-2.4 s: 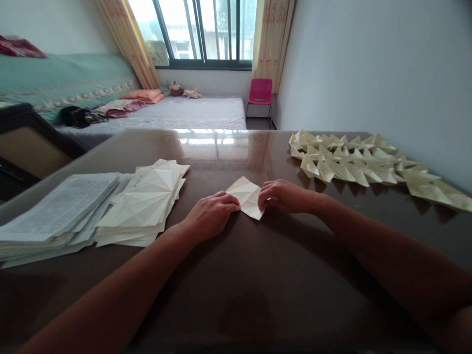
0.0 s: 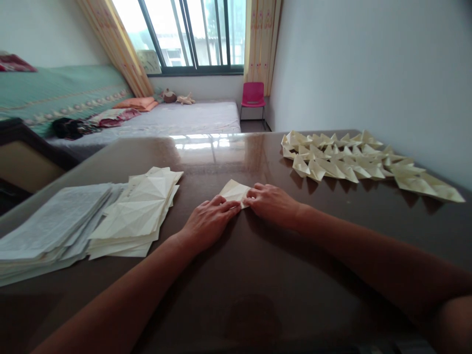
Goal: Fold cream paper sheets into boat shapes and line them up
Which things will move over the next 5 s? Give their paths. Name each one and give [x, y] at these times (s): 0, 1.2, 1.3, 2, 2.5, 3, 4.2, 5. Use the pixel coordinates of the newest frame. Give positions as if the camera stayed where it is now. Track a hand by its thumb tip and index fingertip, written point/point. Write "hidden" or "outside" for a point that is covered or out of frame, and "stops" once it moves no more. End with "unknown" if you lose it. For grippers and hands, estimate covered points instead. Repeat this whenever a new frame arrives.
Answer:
cream folded paper sheet: [235, 193] [241, 200] [241, 199] [242, 199] [239, 198] [236, 200] [242, 206] [244, 209]
left hand: [233, 216]/[243, 208] [237, 209]/[234, 214] [238, 206]/[232, 212] [239, 207]/[233, 203] [230, 220]/[239, 213] [233, 226]/[244, 214] [236, 215]/[241, 211] [236, 216]/[232, 208]
right hand: [251, 207]/[248, 207] [252, 212]/[247, 212] [252, 212]/[247, 212] [254, 212]/[243, 210] [258, 216]/[247, 218] [258, 222]/[250, 217] [249, 206]/[245, 199] [248, 211]/[242, 210]

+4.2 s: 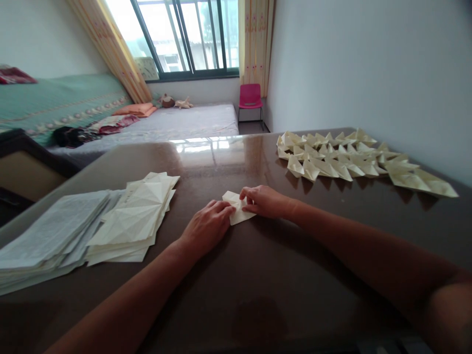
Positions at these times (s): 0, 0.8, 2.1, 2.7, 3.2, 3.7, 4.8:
left hand: [231, 217]/[237, 214] [231, 219]/[228, 211] [228, 207]/[229, 207] [228, 211]/[234, 207] [228, 208]/[234, 205] [233, 217]/[240, 216] [230, 217]/[234, 213]
right hand: [244, 209]/[241, 202] [244, 214]/[238, 212] [243, 200]/[240, 202] [241, 209]/[241, 205] [242, 203]/[243, 195] [245, 198]/[244, 195] [240, 224]/[238, 206]

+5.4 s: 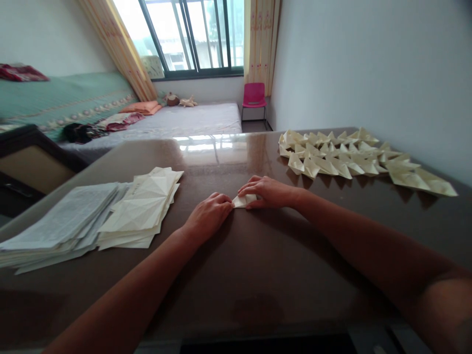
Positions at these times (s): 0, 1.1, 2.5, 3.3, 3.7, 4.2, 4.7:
cream folded paper sheet: [243, 201] [247, 205] [240, 211] stops
left hand: [233, 209]/[234, 213] [233, 209]/[234, 200] [231, 201]/[231, 187] [241, 228]/[242, 212] [241, 224]/[240, 213] [237, 217]/[235, 221] [232, 210]/[237, 201]
right hand: [248, 208]/[240, 200] [249, 195]/[248, 195] [246, 200]/[249, 198] [252, 222]/[243, 209] [252, 220]/[246, 213] [250, 208]/[249, 212] [248, 202]/[251, 201]

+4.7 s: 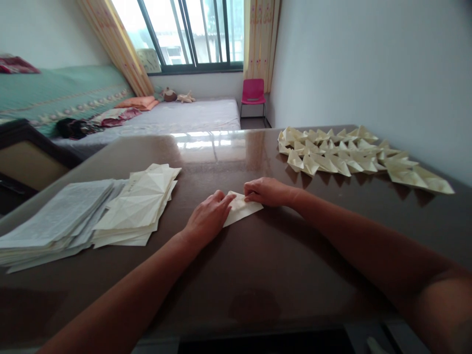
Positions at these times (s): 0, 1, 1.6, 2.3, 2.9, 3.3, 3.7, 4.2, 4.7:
cream folded paper sheet: [240, 208] [244, 205] [242, 205] [249, 169] [228, 188] [231, 184] stops
left hand: [231, 207]/[236, 198] [228, 217]/[228, 220] [234, 212]/[231, 214] [237, 177]/[248, 187] [222, 188]/[228, 180] [227, 193]/[229, 196] [223, 190]/[227, 188] [222, 192]/[230, 186] [223, 196]/[237, 189]
right hand: [247, 199]/[249, 198] [260, 203]/[261, 204] [250, 204]/[257, 198] [238, 193]/[239, 190] [244, 193]/[239, 192] [244, 190]/[240, 191] [246, 183]/[246, 183] stops

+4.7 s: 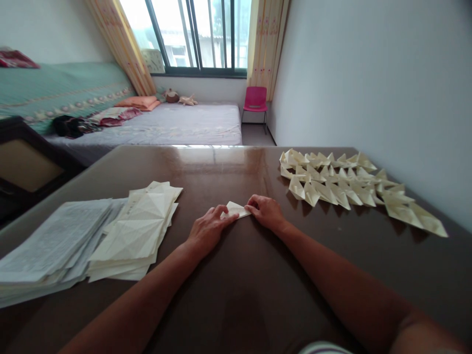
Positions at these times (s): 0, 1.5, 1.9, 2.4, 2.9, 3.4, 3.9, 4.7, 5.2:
left hand: [225, 222]/[239, 216] [237, 224]/[247, 218] [234, 218]/[240, 203] [236, 218]/[243, 212] [237, 220]/[241, 219] [237, 220]/[242, 218] [235, 219]/[242, 211] [233, 218]/[234, 199] [231, 220]/[238, 199]
right hand: [247, 207]/[250, 208] [249, 215]/[248, 210] [252, 212]/[252, 204] [254, 213]/[253, 210] [254, 216]/[251, 213] [251, 217]/[252, 219] [251, 211]/[249, 214] stops

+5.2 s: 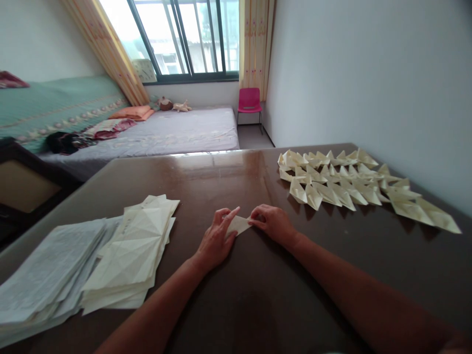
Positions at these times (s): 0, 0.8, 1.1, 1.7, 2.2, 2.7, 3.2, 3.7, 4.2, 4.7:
cream folded paper sheet: [237, 225] [234, 225] [235, 226] [241, 214] [239, 216] [240, 216] [239, 216] [240, 215] [236, 212] [237, 209]
left hand: [233, 232]/[238, 209] [232, 230]/[236, 209] [232, 230]/[236, 209] [225, 224]/[222, 219] [222, 223]/[223, 222] [225, 227]/[230, 223] [223, 221]/[227, 218] [225, 223]/[226, 217] [221, 215]/[219, 217] [223, 217]/[221, 214]
right hand: [249, 221]/[252, 219] [249, 223]/[246, 220] [250, 224]/[251, 226] [257, 213]/[261, 219] [255, 215]/[259, 220] [254, 216]/[259, 221] [254, 216]/[258, 221] [257, 214]/[261, 220] [253, 213]/[258, 220] [253, 211]/[258, 219]

